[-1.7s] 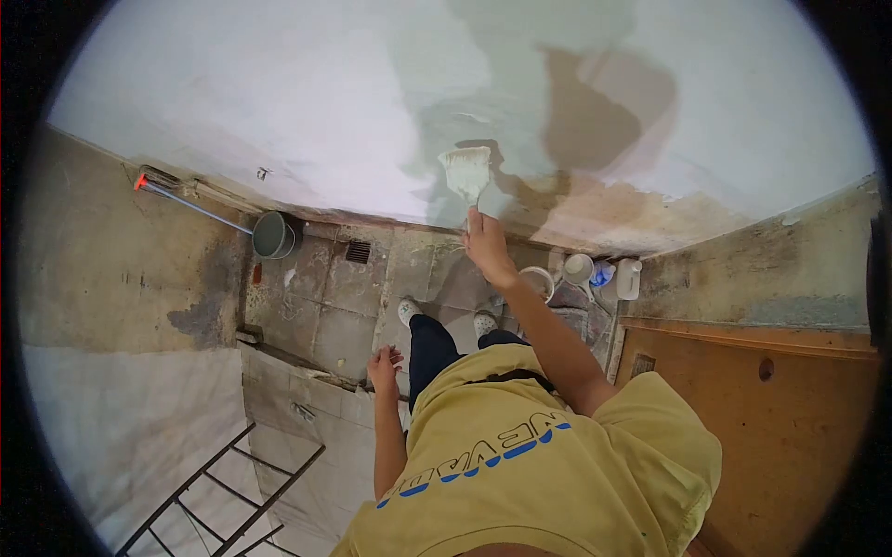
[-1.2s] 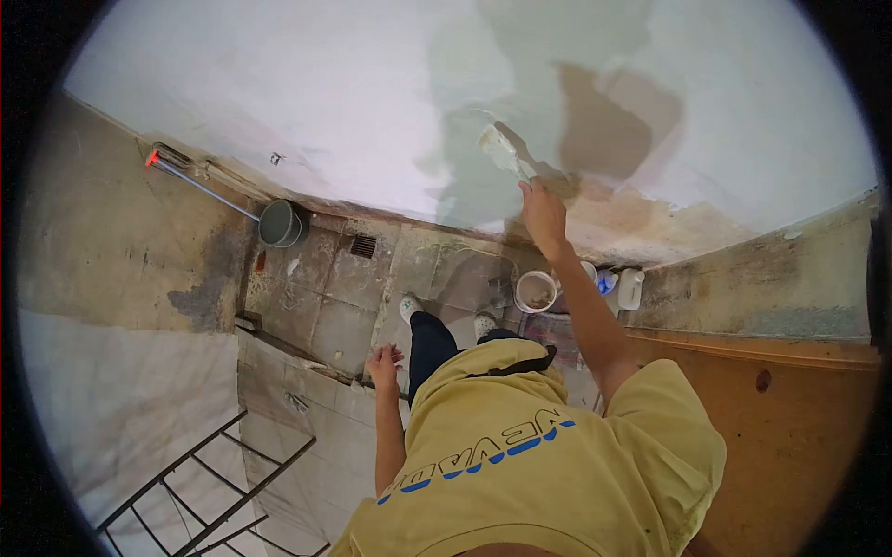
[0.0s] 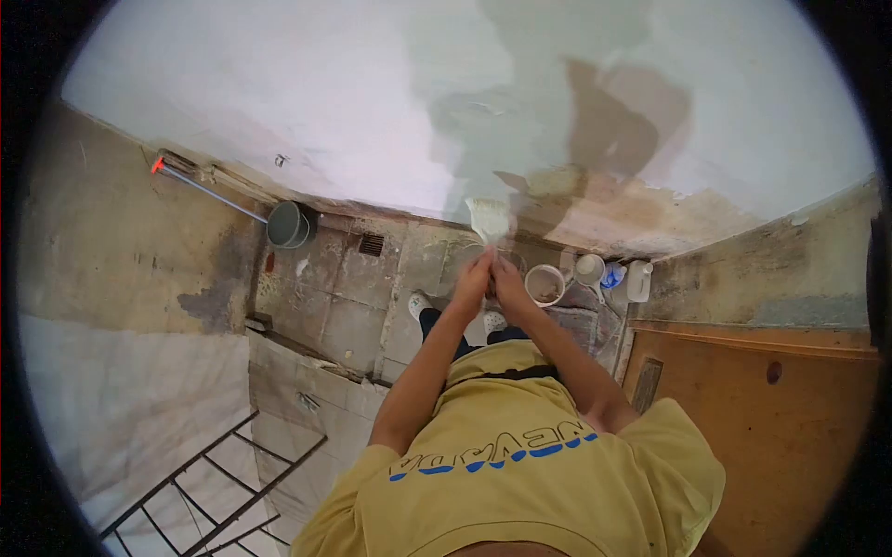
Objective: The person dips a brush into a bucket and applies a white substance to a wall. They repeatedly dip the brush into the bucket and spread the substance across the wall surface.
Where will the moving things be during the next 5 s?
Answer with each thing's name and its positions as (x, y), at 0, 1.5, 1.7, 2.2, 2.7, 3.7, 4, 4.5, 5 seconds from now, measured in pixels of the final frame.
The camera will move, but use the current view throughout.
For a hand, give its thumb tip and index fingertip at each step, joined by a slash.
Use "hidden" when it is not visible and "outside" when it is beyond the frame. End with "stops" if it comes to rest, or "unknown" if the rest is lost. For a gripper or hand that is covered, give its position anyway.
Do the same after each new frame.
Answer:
wide paint brush: (489, 224) (487, 143) (469, 132) (465, 131) (473, 131) (481, 134) (492, 138) (490, 139) (521, 140)
left hand: (487, 248)/(500, 259) (467, 146)/(449, 157) (447, 136)/(431, 152) (447, 135)/(430, 149) (452, 135)/(436, 150) (458, 138)/(442, 156) (470, 139)/(452, 158) (472, 144)/(458, 161) (498, 160)/(487, 163)
right hand: (492, 253)/(480, 259) (557, 292)/(553, 295) (565, 295)/(561, 299) (570, 300)/(566, 306) (567, 305)/(565, 312) (563, 357)/(563, 367) (562, 355)/(560, 363) (565, 361)/(563, 367) (564, 356)/(564, 358)

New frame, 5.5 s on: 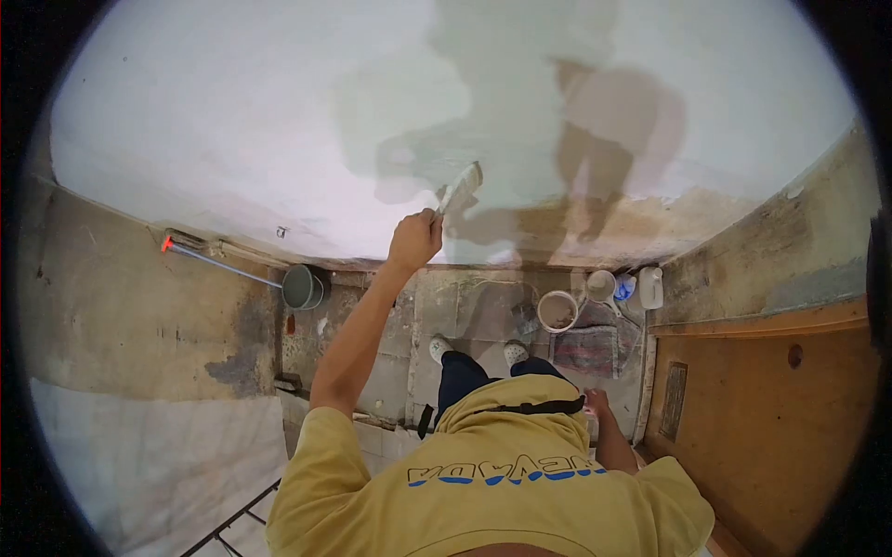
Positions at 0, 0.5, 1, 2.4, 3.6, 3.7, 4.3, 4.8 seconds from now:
wide paint brush: (459, 191) (428, 244) (412, 261) (466, 171) (421, 163) (430, 159) (529, 173) (480, 257)
left hand: (441, 218)/(432, 221) (443, 262)/(451, 266) (441, 264)/(442, 267) (419, 398)/(429, 402) (420, 414)/(429, 417) (421, 416)/(430, 418) (423, 400)/(432, 404) (428, 403)/(436, 407)
right hand: (584, 385)/(584, 388) (477, 278)/(477, 285) (448, 266)/(454, 265) (495, 188)/(505, 183) (456, 178)/(465, 172) (466, 174)/(474, 168) (563, 203)/(566, 198) (514, 270)/(514, 281)

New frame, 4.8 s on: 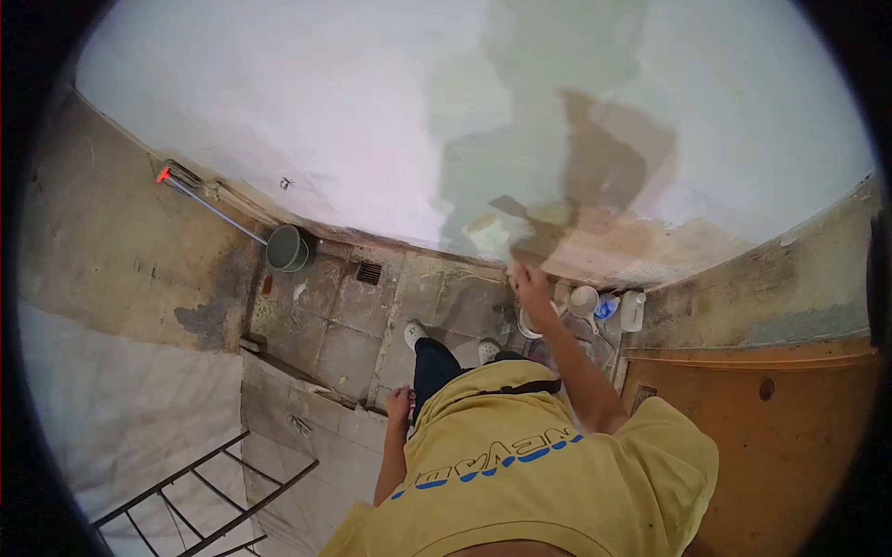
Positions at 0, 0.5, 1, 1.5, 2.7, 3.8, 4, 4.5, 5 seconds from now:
wide paint brush: (492, 240) (471, 183) (525, 171) (548, 172) (559, 180) (594, 270) (596, 267) (570, 174) (608, 181)
left hand: (406, 381)/(413, 387) (410, 393)/(415, 398) (409, 390)/(413, 397) (408, 377)/(413, 383) (413, 391)/(419, 398) (477, 466)/(483, 469) (493, 476)/(488, 474) (469, 463)/(475, 464) (516, 480)/(509, 479)
right hand: (524, 257)/(521, 268) (496, 209)/(503, 206) (542, 202)/(548, 198) (565, 209)/(570, 203) (578, 214)/(584, 209) (610, 291)/(605, 309) (615, 289)/(615, 296) (592, 199)/(598, 196) (629, 208)/(632, 199)

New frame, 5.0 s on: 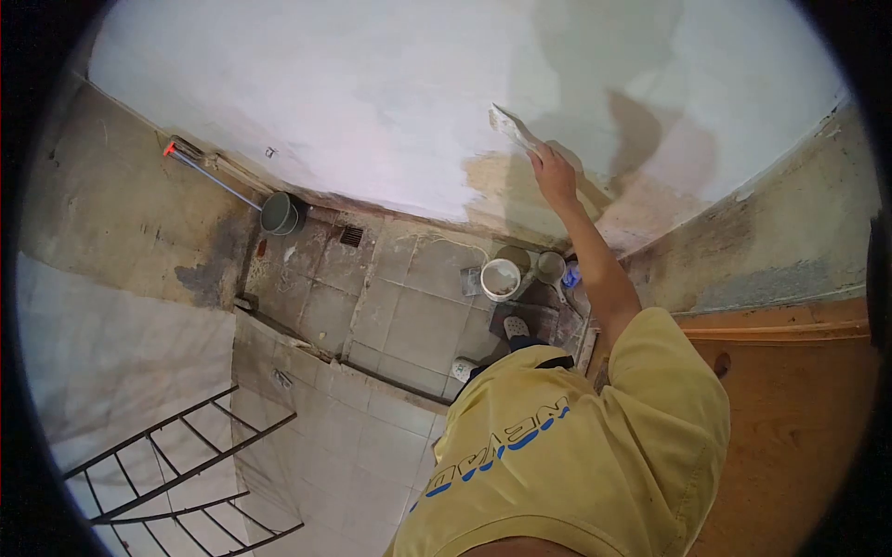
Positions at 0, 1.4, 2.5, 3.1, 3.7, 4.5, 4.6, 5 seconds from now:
wide paint brush: (509, 127) (593, 262) (501, 288) (485, 308) (510, 289) (508, 277) (510, 279) (503, 280)
left hand: (450, 429)/(444, 428) (471, 315)/(474, 322) (506, 302)/(508, 309) (478, 311)/(470, 317) (502, 295)/(498, 302) (505, 267)/(501, 271) (507, 272)/(502, 273) (509, 279)/(502, 277)
right hand: (531, 150)/(538, 144) (605, 279)/(598, 288) (506, 308)/(507, 329) (474, 404)/(474, 404) (604, 349)/(609, 342) (651, 312)/(655, 310) stops

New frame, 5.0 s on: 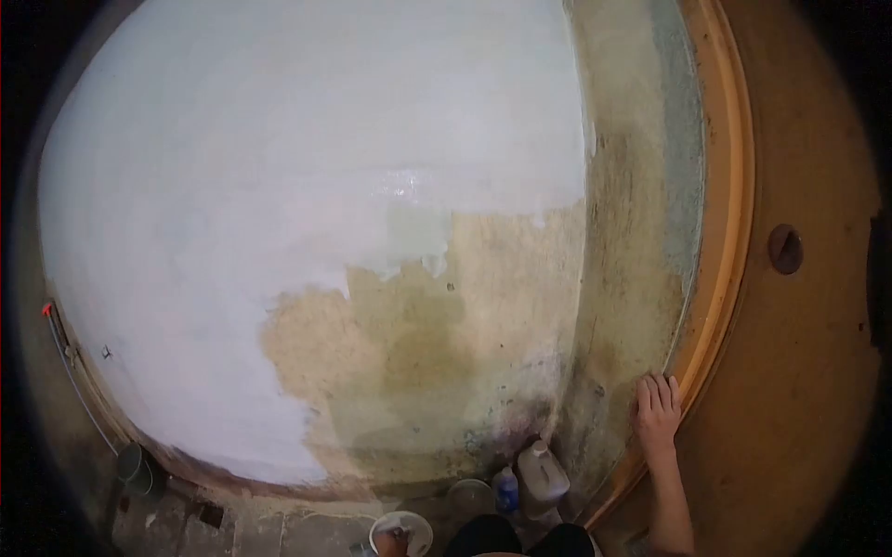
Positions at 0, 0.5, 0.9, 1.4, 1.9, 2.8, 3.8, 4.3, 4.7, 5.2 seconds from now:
wide paint brush: (401, 533) (405, 535) (408, 536) (411, 537) (406, 534) (438, 337) (566, 188) (540, 186) (516, 190) (582, 190)
left hand: (409, 529)/(399, 530) (416, 539)/(405, 531) (407, 538)/(403, 535) (408, 531)/(404, 531) (393, 526)/(390, 529) (386, 361)/(390, 361) (558, 173)/(547, 187) (533, 178)/(526, 185) (508, 181)/(499, 189) (573, 175)/(564, 178)

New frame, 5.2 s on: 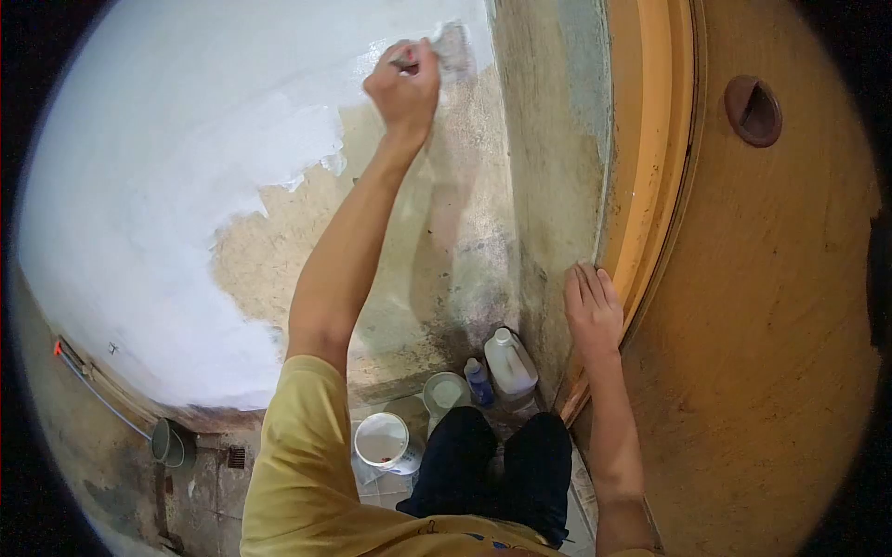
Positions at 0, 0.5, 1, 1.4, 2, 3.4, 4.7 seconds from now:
wide paint brush: (443, 53) (435, 56) (345, 86) (270, 154) (356, 425) (342, 396) (448, 50)
left hand: (424, 39)/(418, 46) (421, 45)/(415, 52) (318, 85)/(315, 91) (238, 174)/(242, 172) (347, 424)/(347, 426) (322, 418)/(325, 419) (425, 38)/(422, 54)

